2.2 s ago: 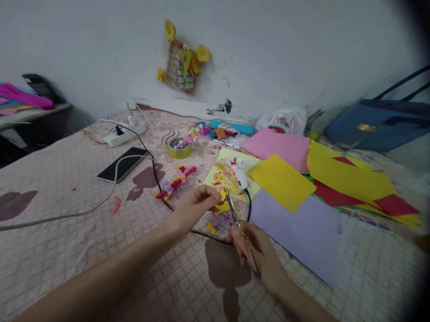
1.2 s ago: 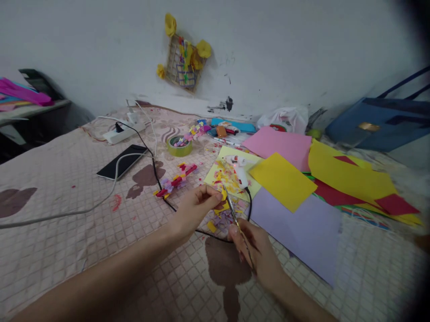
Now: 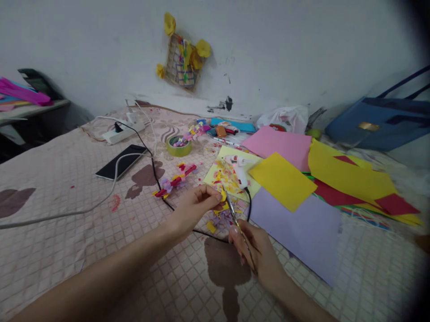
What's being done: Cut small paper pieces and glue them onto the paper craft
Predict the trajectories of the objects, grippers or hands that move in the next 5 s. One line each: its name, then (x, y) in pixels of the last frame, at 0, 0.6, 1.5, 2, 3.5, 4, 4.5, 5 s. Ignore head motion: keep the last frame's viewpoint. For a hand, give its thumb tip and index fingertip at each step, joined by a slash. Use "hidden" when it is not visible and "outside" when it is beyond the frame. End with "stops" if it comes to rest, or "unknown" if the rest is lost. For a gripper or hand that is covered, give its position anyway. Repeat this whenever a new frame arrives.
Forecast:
gold-handled scissors: (237, 224) (237, 222) (237, 223) (236, 223) (236, 223) (252, 208) (247, 210) (252, 210)
small yellow paper cutout: (223, 194) (223, 195) (224, 196) (224, 195) (224, 195) (233, 221) (232, 225) (229, 208)
left hand: (224, 197)/(220, 201) (224, 197)/(219, 201) (225, 198)/(222, 202) (224, 197)/(221, 203) (225, 197)/(222, 202) (236, 222)/(230, 225) (235, 222)/(232, 224) (233, 210)/(226, 214)
right hand: (229, 228)/(232, 245) (232, 226)/(233, 246) (229, 226)/(235, 245) (228, 227)/(235, 245) (228, 226)/(232, 245) (239, 218)/(238, 223) (236, 223)/(240, 229) (239, 216)/(242, 230)

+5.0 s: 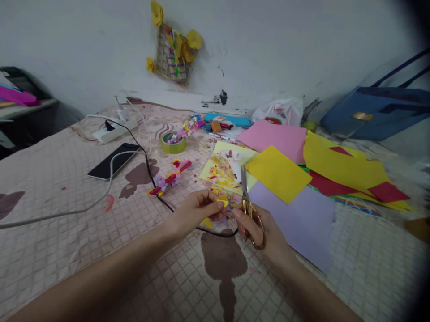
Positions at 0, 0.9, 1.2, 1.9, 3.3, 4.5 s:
gold-handled scissors: (247, 203) (237, 218) (237, 219) (238, 219) stops
small yellow paper cutout: (223, 203) (215, 191) stops
left hand: (228, 205)/(221, 209) (219, 193)/(214, 196) (219, 193)/(215, 197) (220, 195)/(216, 198) (218, 192)/(214, 195) (218, 192)/(214, 196)
right hand: (234, 210)/(237, 224) (232, 223)/(241, 241) (232, 223)/(241, 241) (232, 222)/(242, 241) (230, 228)/(241, 241) (228, 228)/(241, 243)

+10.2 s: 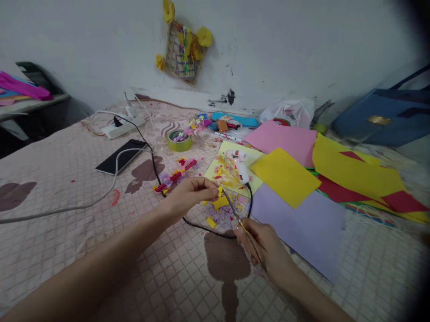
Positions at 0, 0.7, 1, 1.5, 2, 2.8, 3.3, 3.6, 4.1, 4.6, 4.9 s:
gold-handled scissors: (242, 224) (243, 225) (244, 224) (245, 224) (246, 226) (246, 230) stops
small yellow paper cutout: (220, 191) (219, 196) (219, 198) (218, 198) (217, 201) (214, 205) (214, 212) stops
left hand: (221, 192)/(217, 194) (221, 198)/(215, 198) (220, 199)/(215, 200) (220, 200)/(215, 200) (219, 201)/(215, 201) (216, 207)/(212, 206) (215, 214)/(210, 211) stops
right hand: (234, 227)/(246, 245) (237, 227)/(243, 248) (238, 228)/(247, 250) (240, 230)/(250, 250) (240, 232)/(253, 250) (244, 235)/(255, 254) (246, 239)/(261, 258) (247, 244)/(264, 260) (246, 245)/(265, 258) (246, 246)/(265, 259) (245, 242)/(264, 257)

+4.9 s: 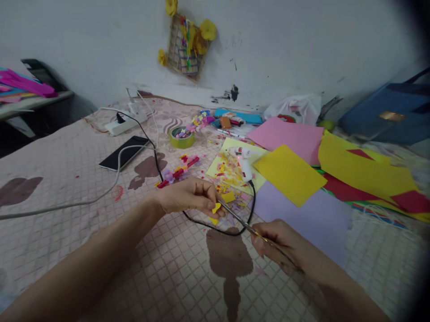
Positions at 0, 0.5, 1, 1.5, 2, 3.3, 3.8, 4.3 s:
gold-handled scissors: (252, 230) (258, 203) (253, 204) (258, 201) (254, 203) (241, 218) (241, 218) (245, 215)
small yellow paper cutout: (216, 207) (234, 202) (237, 208) (236, 210) (236, 212) (226, 188) stops
left hand: (218, 209)/(213, 207) (235, 204)/(230, 206) (241, 213)/(235, 211) (238, 212)/(231, 213) (238, 215)/(233, 217) (227, 189)/(223, 193) stops
right hand: (248, 239)/(267, 255) (239, 215)/(239, 215) (239, 215)/(241, 219) (242, 209)/(242, 216) (239, 211)/(241, 218) (233, 221)/(239, 237) (233, 221)/(240, 238) (243, 220)/(246, 240)

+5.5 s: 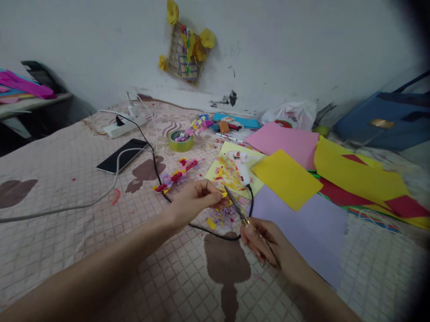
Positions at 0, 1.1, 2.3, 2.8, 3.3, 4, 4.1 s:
gold-handled scissors: (245, 220) (256, 207) (257, 208) (253, 209) (253, 209) (249, 200) (251, 201)
small yellow paper cutout: (224, 194) (201, 200) hidden hidden hidden hidden hidden
small folded yellow paper piece: (211, 223) (211, 223) (226, 216) (233, 219) (231, 215) (230, 207) (230, 208)
left hand: (226, 196)/(220, 198) (198, 198)/(199, 201) (223, 218)/(218, 217) (237, 220)/(231, 221) (238, 223)/(229, 227) (234, 210)/(226, 214) (233, 210)/(226, 214)
right hand: (242, 225)/(245, 245) (258, 210)/(251, 228) (249, 212)/(247, 227) (237, 217)/(241, 227) (239, 214)/(243, 232) (236, 207)/(240, 220) (238, 206)/(242, 224)

